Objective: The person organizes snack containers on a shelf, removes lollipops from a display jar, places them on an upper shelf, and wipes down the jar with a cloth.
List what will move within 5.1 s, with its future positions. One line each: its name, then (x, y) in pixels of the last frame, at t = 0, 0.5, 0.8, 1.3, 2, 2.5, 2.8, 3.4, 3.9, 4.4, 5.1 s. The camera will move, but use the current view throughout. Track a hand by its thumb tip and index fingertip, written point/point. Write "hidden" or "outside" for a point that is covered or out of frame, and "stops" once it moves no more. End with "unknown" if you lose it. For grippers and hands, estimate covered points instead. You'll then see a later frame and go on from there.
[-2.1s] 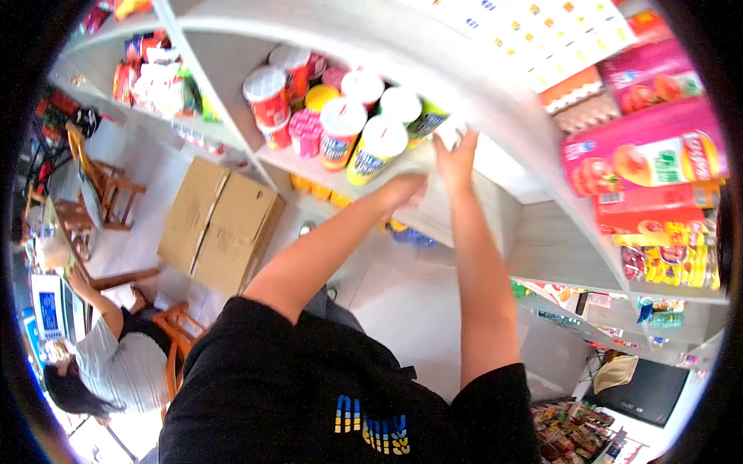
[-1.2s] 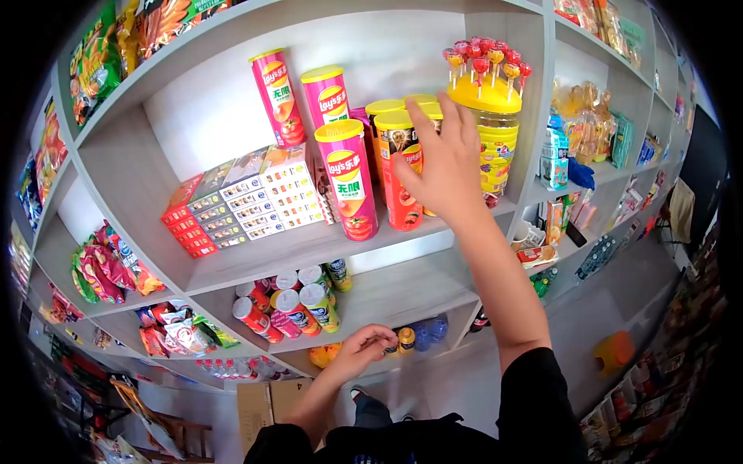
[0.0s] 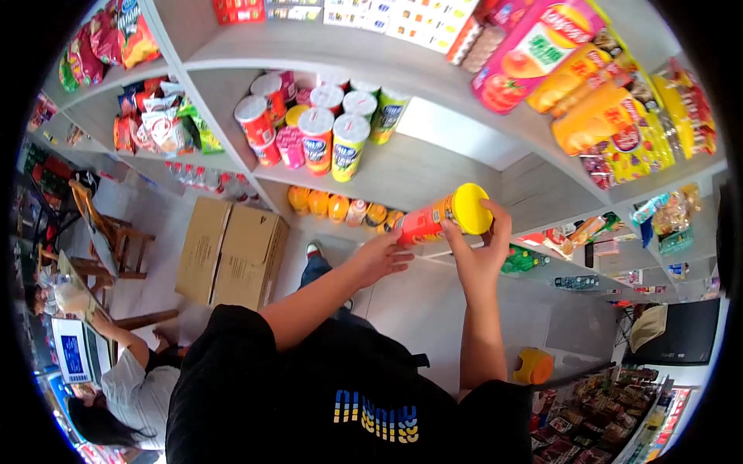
red Lay's chip can with yellow lid: (441, 217) (405, 171) (396, 157) (393, 152) (386, 131) (388, 123) (386, 124) (387, 136) stops
left hand: (400, 233)/(408, 238) (389, 194)/(390, 190) (377, 175)/(387, 176) (373, 173)/(385, 170) (370, 160)/(379, 154) (373, 156)/(380, 149) (375, 158)/(381, 159) (403, 137)/(427, 141) (402, 13)/(438, 18) unknown
right hand: (445, 224)/(480, 203) (401, 170)/(427, 151) (390, 157)/(415, 138) (388, 157)/(409, 138) (385, 130)/(401, 117) (385, 122)/(403, 112) (381, 123)/(397, 112) (481, 195)/(482, 181) (686, 115)/(680, 107) unknown

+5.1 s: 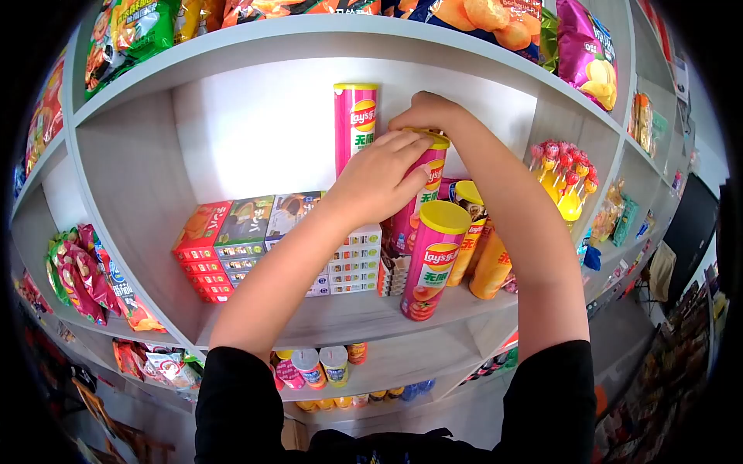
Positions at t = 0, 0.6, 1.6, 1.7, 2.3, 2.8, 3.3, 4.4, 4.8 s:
red Lay's chip can with yellow lid: (426, 138) (457, 114) (591, 229) (591, 270) (469, 425) (425, 418) (406, 387) (366, 361) (362, 357)
left hand: (423, 168)/(425, 141) (419, 170)/(425, 143) (420, 187)/(410, 145) (424, 215)/(411, 168) (470, 445)/(457, 418) (435, 433)/(418, 418) (396, 421)/(377, 407) (387, 400)/(362, 383) (382, 394)/(358, 378)
right hand: (393, 132)/(414, 128) (466, 81)/(481, 91) (653, 254)/(668, 238) (649, 292)/(662, 261) (492, 420)/(485, 396) (431, 431)/(426, 411) (406, 401)/(409, 378) (367, 382)/(373, 363) (364, 377)/(370, 360)

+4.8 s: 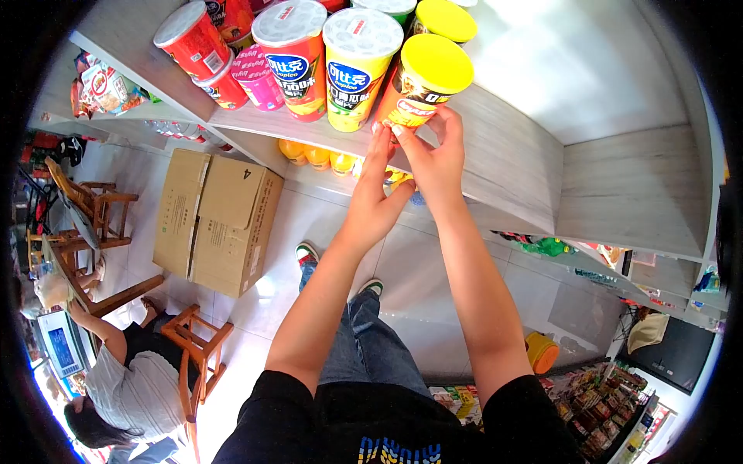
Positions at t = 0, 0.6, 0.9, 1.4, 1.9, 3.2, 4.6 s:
left hand: (408, 183)/(384, 127) (397, 209)/(383, 166) (382, 336)/(380, 321) (427, 345)/(428, 324) (418, 350)/(415, 330) unknown
right hand: (397, 130)/(427, 106) (402, 165)/(424, 144) (399, 318)/(404, 299) (418, 339)/(421, 319) (433, 345)/(435, 329) unknown

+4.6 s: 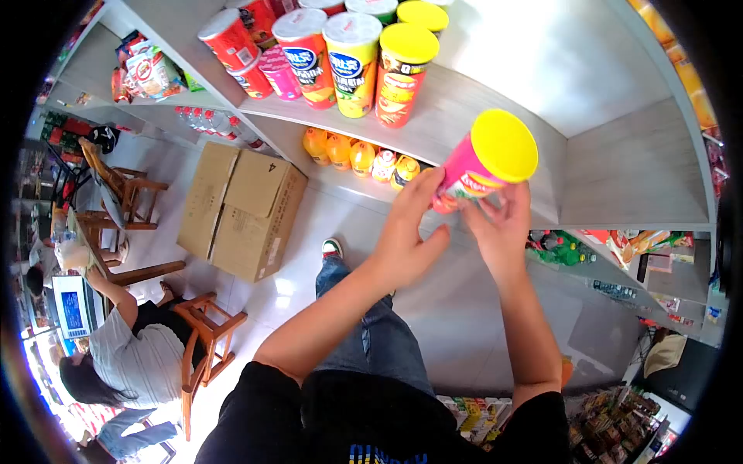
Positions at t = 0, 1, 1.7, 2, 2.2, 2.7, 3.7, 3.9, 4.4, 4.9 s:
pink Lay's chip can with yellow lid: (482, 165) (469, 67) (464, 40) (465, 36) (464, 34) (464, 30) (474, 38) stops
left hand: (437, 228)/(442, 171) (461, 123)/(438, 79) (461, 91)/(443, 62) (462, 89)/(442, 57) (463, 86)/(443, 56) (464, 84)/(441, 55) (382, 274)/(392, 264) (456, 177)/(490, 151) unknown
right hand: (459, 203)/(498, 166) (452, 91)/(480, 75) (452, 64)/(473, 52) (452, 61)/(473, 50) (453, 59)/(475, 48) (452, 58)/(474, 46) (485, 270)/(492, 258) (602, 205)/(617, 181) unknown

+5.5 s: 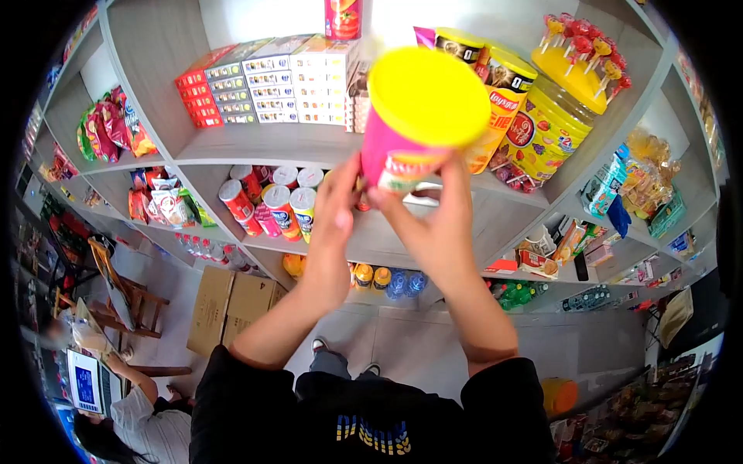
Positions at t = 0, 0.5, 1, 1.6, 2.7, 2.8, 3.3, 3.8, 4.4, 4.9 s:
pink Lay's chip can with yellow lid: (416, 128) (395, 249) (379, 230) (369, 220) (357, 197) stops
pink Lay's chip can with yellow lid: (342, 19) (342, 19) (342, 19) (342, 19) (342, 19) (342, 19) (342, 19) (342, 19) (342, 19) outside
left hand: (338, 204)/(354, 155) (376, 278)/(370, 260) (369, 258)/(363, 243) (366, 252)/(356, 234) (363, 230)/(355, 219) (363, 230)/(355, 218) (363, 232)/(357, 220) (347, 319)/(352, 313) (289, 48)/(297, 17) outside
right hand: (377, 194)/(423, 141) (379, 276)/(399, 255) (368, 253)/(386, 235) (362, 243)/(379, 228) (357, 218)/(370, 205) (358, 217)/(371, 205) (361, 222)/(377, 210) (422, 305)/(432, 291) (385, 90)/(403, 54) (336, 3)/outside

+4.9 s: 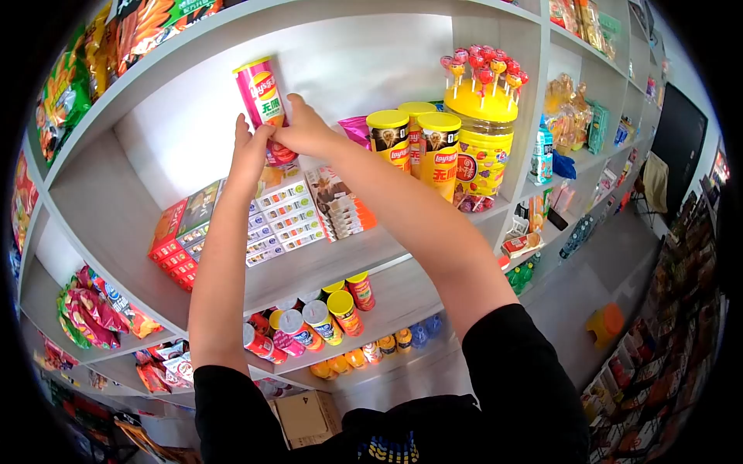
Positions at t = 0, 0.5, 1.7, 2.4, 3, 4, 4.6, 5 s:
pink Lay's chip can with yellow lid: (265, 108) (266, 104) (426, 313) (375, 311) (364, 300) (388, 295) stops
yellow Lay's chip can: (439, 157) (439, 157) (439, 157) (439, 157) (439, 157) (439, 157) (420, 166) (418, 163)
left hand: (269, 122)/(244, 116) (272, 123)/(254, 112) (437, 349)/(405, 327) (393, 335)/(364, 321) (386, 329)/(363, 314) (414, 386)/(411, 380) (435, 206)/(410, 179) (448, 206)/(418, 180)
right hand: (270, 132)/(295, 99) (265, 131)/(284, 103) (429, 337)/(426, 307) (380, 329)/(382, 306) (372, 316)/(374, 294) (462, 321)/(462, 316) (457, 217)/(470, 180) (444, 213)/(454, 178)

